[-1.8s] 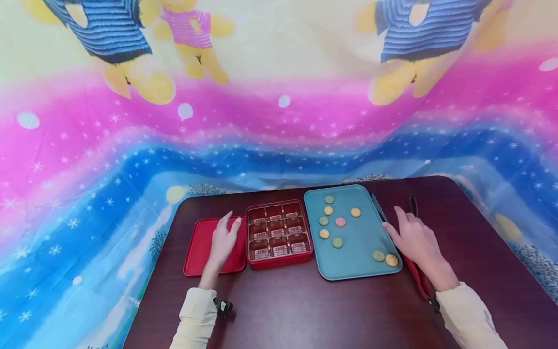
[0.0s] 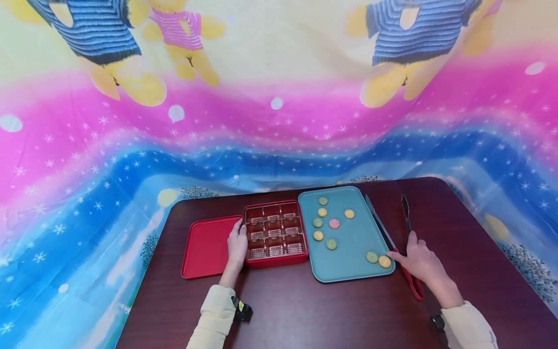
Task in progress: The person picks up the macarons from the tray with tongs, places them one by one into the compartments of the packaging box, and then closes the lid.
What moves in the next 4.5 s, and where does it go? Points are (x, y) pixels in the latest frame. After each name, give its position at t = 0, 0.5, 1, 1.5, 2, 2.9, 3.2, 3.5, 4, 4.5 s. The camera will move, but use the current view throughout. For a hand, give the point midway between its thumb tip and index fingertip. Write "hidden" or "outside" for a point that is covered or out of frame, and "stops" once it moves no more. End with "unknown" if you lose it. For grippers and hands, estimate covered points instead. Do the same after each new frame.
right hand: (407, 245) (406, 247) (411, 247) (410, 250) (406, 257) (405, 262) stops

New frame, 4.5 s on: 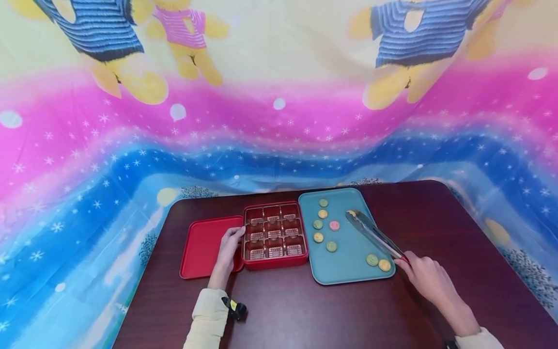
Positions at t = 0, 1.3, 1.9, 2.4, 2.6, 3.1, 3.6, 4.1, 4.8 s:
metal tongs with red handles: (394, 250) (393, 249) (392, 248) (388, 245) (385, 244) (378, 244) (367, 242) (354, 243) (341, 240)
yellow macaron: (352, 213) (353, 211) (351, 208) (346, 205) (344, 204) (334, 204) (323, 203) (309, 205) (295, 205)
right hand: (406, 265) (404, 265) (403, 262) (398, 260) (396, 259) (387, 259) (377, 257) (363, 256) (350, 252)

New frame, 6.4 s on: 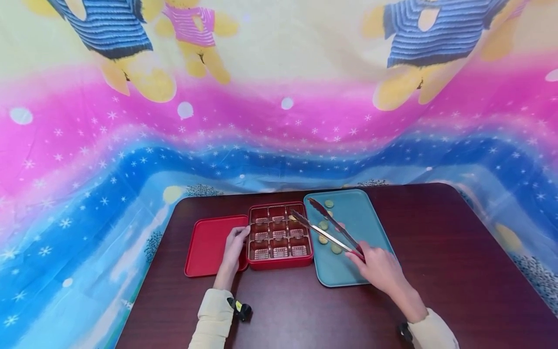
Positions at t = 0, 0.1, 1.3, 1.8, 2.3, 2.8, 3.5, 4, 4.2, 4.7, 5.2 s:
metal tongs with red handles: (349, 244) (351, 244) (370, 245) (377, 238) (374, 236) (371, 232) (369, 231) (367, 234) stops
right hand: (356, 256) (359, 257) (380, 259) (387, 255) (382, 250) (379, 247) (376, 244) stops

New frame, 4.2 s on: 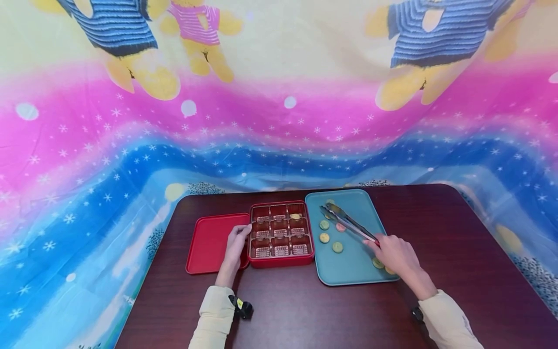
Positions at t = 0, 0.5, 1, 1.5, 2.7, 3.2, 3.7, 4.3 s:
metal tongs with red handles: (367, 234) (365, 235) (366, 232) (363, 232) (344, 241) (339, 245) stops
yellow macaron: (329, 214) (330, 213) (331, 210) (326, 208) (303, 217) (298, 223) stops
right hand: (375, 248) (372, 248) (375, 247) (373, 247) (355, 254) (348, 258) stops

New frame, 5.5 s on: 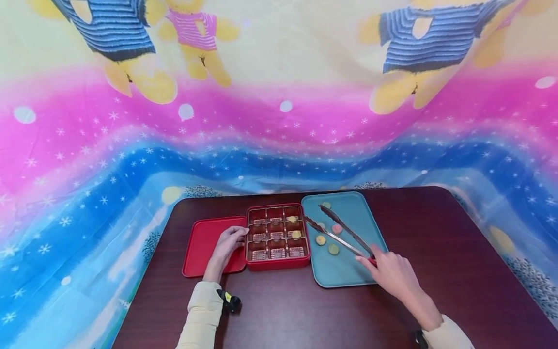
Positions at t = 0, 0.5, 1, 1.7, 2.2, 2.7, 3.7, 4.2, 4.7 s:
metal tongs with red handles: (361, 248) (376, 261) (383, 265) (388, 270) (391, 273) (392, 273) (387, 264) (375, 258) (367, 256)
green macaron: (333, 249) (333, 249) (333, 249) (333, 249) (333, 249) (342, 250) (343, 242) (334, 237) (326, 235)
right hand: (369, 261) (384, 274) (393, 279) (397, 284) (402, 286) (404, 286) (396, 278) (387, 272) (378, 269)

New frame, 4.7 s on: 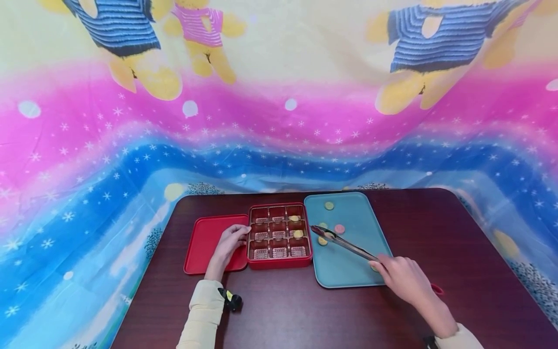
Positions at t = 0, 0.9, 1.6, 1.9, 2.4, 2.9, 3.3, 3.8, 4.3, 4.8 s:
metal tongs with red handles: (370, 257) (347, 256) (340, 261) (341, 257) (354, 251) (363, 252) (370, 256) (375, 264) stops
green macaron: (329, 236) (306, 238) (299, 245) hidden hidden hidden hidden hidden hidden hidden
right hand: (381, 271) (357, 268) (348, 273) (349, 269) (362, 261) (370, 264) (377, 270) (385, 278) stops

